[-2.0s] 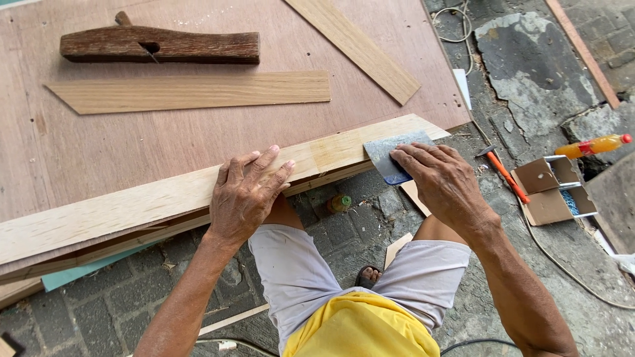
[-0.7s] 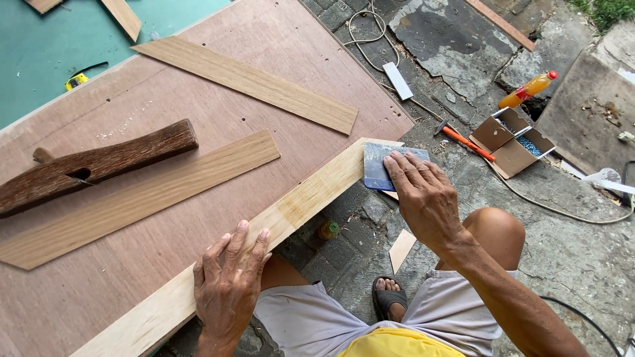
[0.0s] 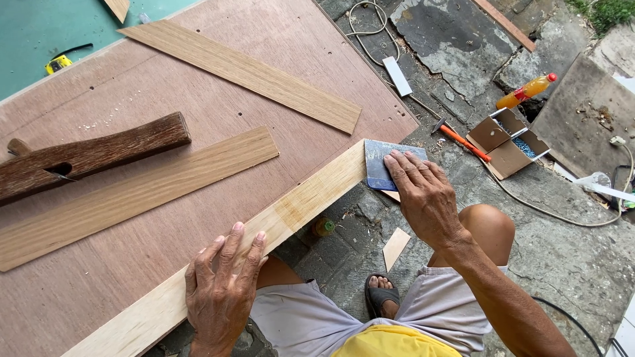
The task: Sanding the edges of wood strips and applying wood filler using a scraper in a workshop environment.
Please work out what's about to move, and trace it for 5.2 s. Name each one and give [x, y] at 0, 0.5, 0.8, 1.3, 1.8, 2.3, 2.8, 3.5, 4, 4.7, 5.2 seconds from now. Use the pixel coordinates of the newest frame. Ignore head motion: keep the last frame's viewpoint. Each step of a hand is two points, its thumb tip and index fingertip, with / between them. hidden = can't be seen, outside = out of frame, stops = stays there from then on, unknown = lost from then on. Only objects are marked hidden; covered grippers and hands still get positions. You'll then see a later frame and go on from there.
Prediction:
metal scraper with blue grip: [391, 164] [392, 172] [420, 226] [491, 225] [232, 294] [224, 284] [246, 312] [272, 250] [271, 247] [399, 224] [402, 212]
long pale mitred wood strip: [203, 276] [204, 273] [204, 281] [139, 332] [167, 310] [151, 322] [153, 321] [155, 322] [146, 327] [184, 294] [188, 295]
left hand: [261, 251]/[262, 235] [258, 251]/[262, 236] [257, 255]/[261, 238] [241, 296]/[214, 267] [188, 322]/[174, 303] [183, 325]/[169, 309] [180, 327]/[167, 312] [180, 328]/[169, 310] [181, 325]/[170, 308] [189, 318]/[166, 311] [192, 321]/[170, 308]
right hand: [399, 180]/[388, 158] [402, 189]/[388, 168] [448, 235]/[418, 217] [504, 244]/[496, 206] [264, 289]/[224, 292] [255, 284]/[213, 284] [276, 310]/[239, 309] [302, 248]/[266, 247] [305, 251]/[267, 247] [410, 227]/[398, 217] [411, 232]/[391, 196]

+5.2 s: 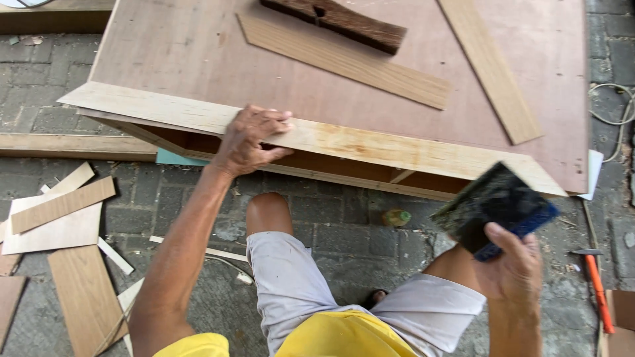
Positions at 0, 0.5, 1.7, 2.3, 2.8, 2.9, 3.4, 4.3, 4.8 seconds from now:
metal scraper with blue grip: [496, 210] [337, 177] [275, 136] [276, 163] [325, 188] [327, 187] [339, 181] [276, 205] [518, 260]
long pale mitred wood strip: [303, 135] [290, 130] [268, 127] [270, 128] [266, 128] [268, 129] [266, 128] [280, 129] [261, 102]
left hand: [290, 151]/[290, 130] [234, 145]/[235, 117] [230, 136]/[233, 122] [231, 136]/[235, 123] [231, 138]/[235, 125] [232, 138]/[236, 125] [233, 140]/[226, 122] [235, 139]/[236, 118] [218, 92]/[223, 76]
right hand: [489, 227]/[498, 195] [346, 191]/[342, 168] [289, 152]/[273, 127] [292, 188]/[273, 161] [329, 195]/[335, 185] [331, 195]/[336, 186] [328, 197]/[334, 198] [290, 230]/[277, 206] [546, 277]/[545, 291]

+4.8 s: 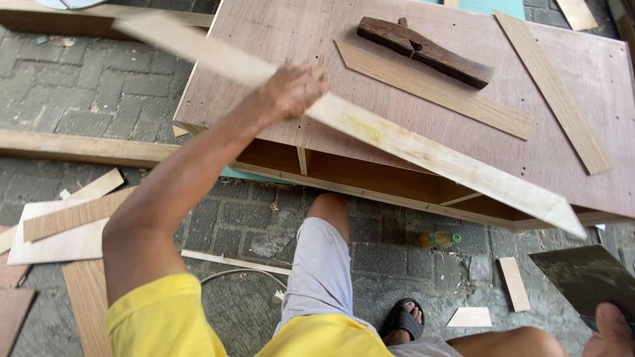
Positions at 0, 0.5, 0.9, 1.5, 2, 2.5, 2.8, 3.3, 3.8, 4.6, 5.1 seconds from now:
metal scraper with blue grip: [585, 283] [628, 241] [535, 223] [377, 108] [332, 107] [336, 89] [323, 111] [327, 110] [346, 101] [334, 81] [349, 188]
long pale mitred wood strip: [352, 121] [365, 99] [376, 115] [338, 129] [316, 137] [318, 128] [318, 132] [317, 139] [313, 143] [312, 141] [310, 152]
left hand: [311, 109]/[320, 94] [323, 65]/[320, 35] [420, 242]/[454, 217] [331, 296]/[367, 259] [309, 305]/[338, 259] [310, 301]/[333, 255] [311, 302]/[335, 256] [313, 299]/[334, 257] [305, 308]/[334, 261] [307, 312]/[339, 266] [310, 313]/[339, 268]
right hand: [619, 299]/[616, 312] outside [546, 236]/[541, 203] [391, 113]/[379, 105] [344, 110]/[350, 116] [347, 90]/[341, 89] [333, 107]/[324, 110] [339, 117]/[345, 118] [359, 107]/[357, 104] [342, 88]/[354, 87] [359, 189]/[372, 189]

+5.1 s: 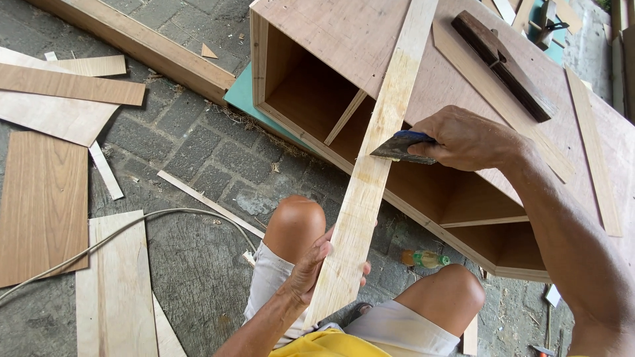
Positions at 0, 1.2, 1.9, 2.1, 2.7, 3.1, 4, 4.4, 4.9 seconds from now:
metal scraper with blue grip: [403, 147] [395, 109] [400, 191] [423, 182] [405, 197] [399, 173] [428, 280] [429, 304] [417, 303]
long pale mitred wood strip: [399, 81] [394, 85] [396, 89] [398, 84] [400, 78] [400, 74] [393, 116] [395, 116] [397, 120]
left hand: [328, 249]/[360, 224] [325, 271]/[357, 234] [333, 270]/[362, 231] [334, 265]/[362, 222] [340, 249]/[361, 220] [346, 248]/[366, 223] [362, 260]/[379, 222] [364, 257]/[379, 225] [373, 259]/[390, 219]
right hand: [413, 150]/[427, 155] [398, 116]/[411, 131] [411, 199]/[394, 185] [423, 188]/[410, 173] [423, 205]/[411, 191] [405, 178]/[411, 190] [443, 294]/[417, 267] [439, 341]/[432, 293] [423, 344]/[419, 294]

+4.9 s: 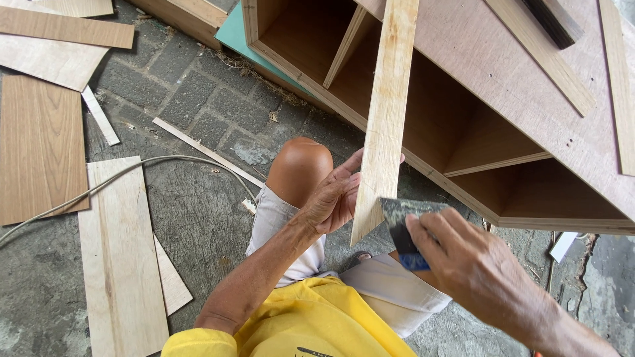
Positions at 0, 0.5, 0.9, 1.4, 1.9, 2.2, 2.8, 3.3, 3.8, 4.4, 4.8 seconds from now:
metal scraper with blue grip: [409, 228] [435, 227] [439, 234] [537, 284] [493, 256] [496, 258] [457, 236] [461, 236] [477, 253] [466, 249] [419, 232]
long pale mitred wood strip: [398, 35] [400, 41] [399, 48] [399, 44] [431, 49] stops
small glue bottle with green cap: [425, 210] [425, 210] [425, 210] [425, 210] [425, 210] [425, 210] [426, 211] [434, 211] [428, 197] [418, 186] [407, 186]
left hand: [362, 180]/[385, 146] [365, 180]/[389, 149] [369, 179]/[388, 146] [364, 186]/[390, 164] [405, 223]/[395, 198] [427, 229]/[421, 193] [424, 231]/[426, 205] [434, 228]/[430, 210] [422, 216]/[420, 192] [401, 198]/[411, 173] [385, 186]/[411, 181]
right hand: [414, 269]/[411, 218] [452, 239]/[438, 214] [438, 273]/[440, 221] [539, 274]/[529, 260] [503, 250]/[502, 256] [505, 255]/[502, 256] [462, 230]/[460, 232] [454, 236]/[452, 233] [481, 246]/[481, 252] [472, 244]/[472, 249] [423, 232]/[420, 234]

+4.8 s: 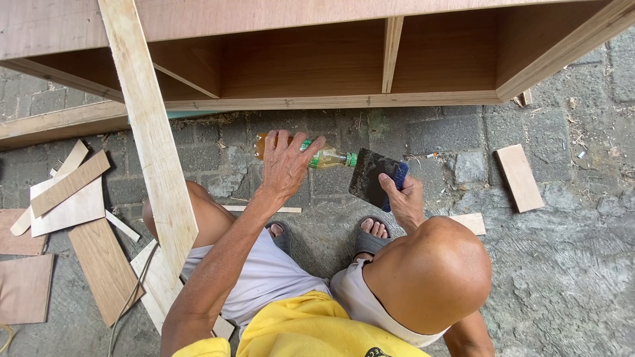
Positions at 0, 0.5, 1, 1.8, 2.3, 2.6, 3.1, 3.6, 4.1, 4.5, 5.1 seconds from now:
metal scraper with blue grip: [378, 179] [375, 178] [374, 177] [383, 176] [512, 189] [590, 212] [562, 183] [283, 160] [130, 90] [123, 104] [137, 134]
long pale mitred wood strip: [126, 35] [126, 35] [126, 35] [126, 35] [126, 35] [126, 35] [126, 35] [58, 8] outside outside outside
small glue bottle with green cap: [306, 154] [304, 150] [305, 152] [334, 165] [356, 153] [389, 157] [394, 153] [369, 162] stops
left hand: [303, 161]/[318, 141] [302, 150]/[319, 140] [301, 165]/[317, 141] [333, 179]/[336, 151] [371, 166]/[353, 141] [402, 167]/[392, 145] [397, 170]/[388, 142] [218, 232]/[247, 208] [154, 265]/[183, 221] [161, 261]/[192, 209] [160, 265]/[198, 210]
right hand: [383, 177]/[381, 181] [381, 175]/[377, 180] [379, 177]/[378, 187] [390, 184]/[382, 174] [508, 191]/[509, 182] [594, 223]/[606, 234] [564, 198]/[598, 173] [282, 166]/[281, 148] [149, 88]/[120, 76] [142, 102]/[120, 93] [145, 133]/[143, 131]

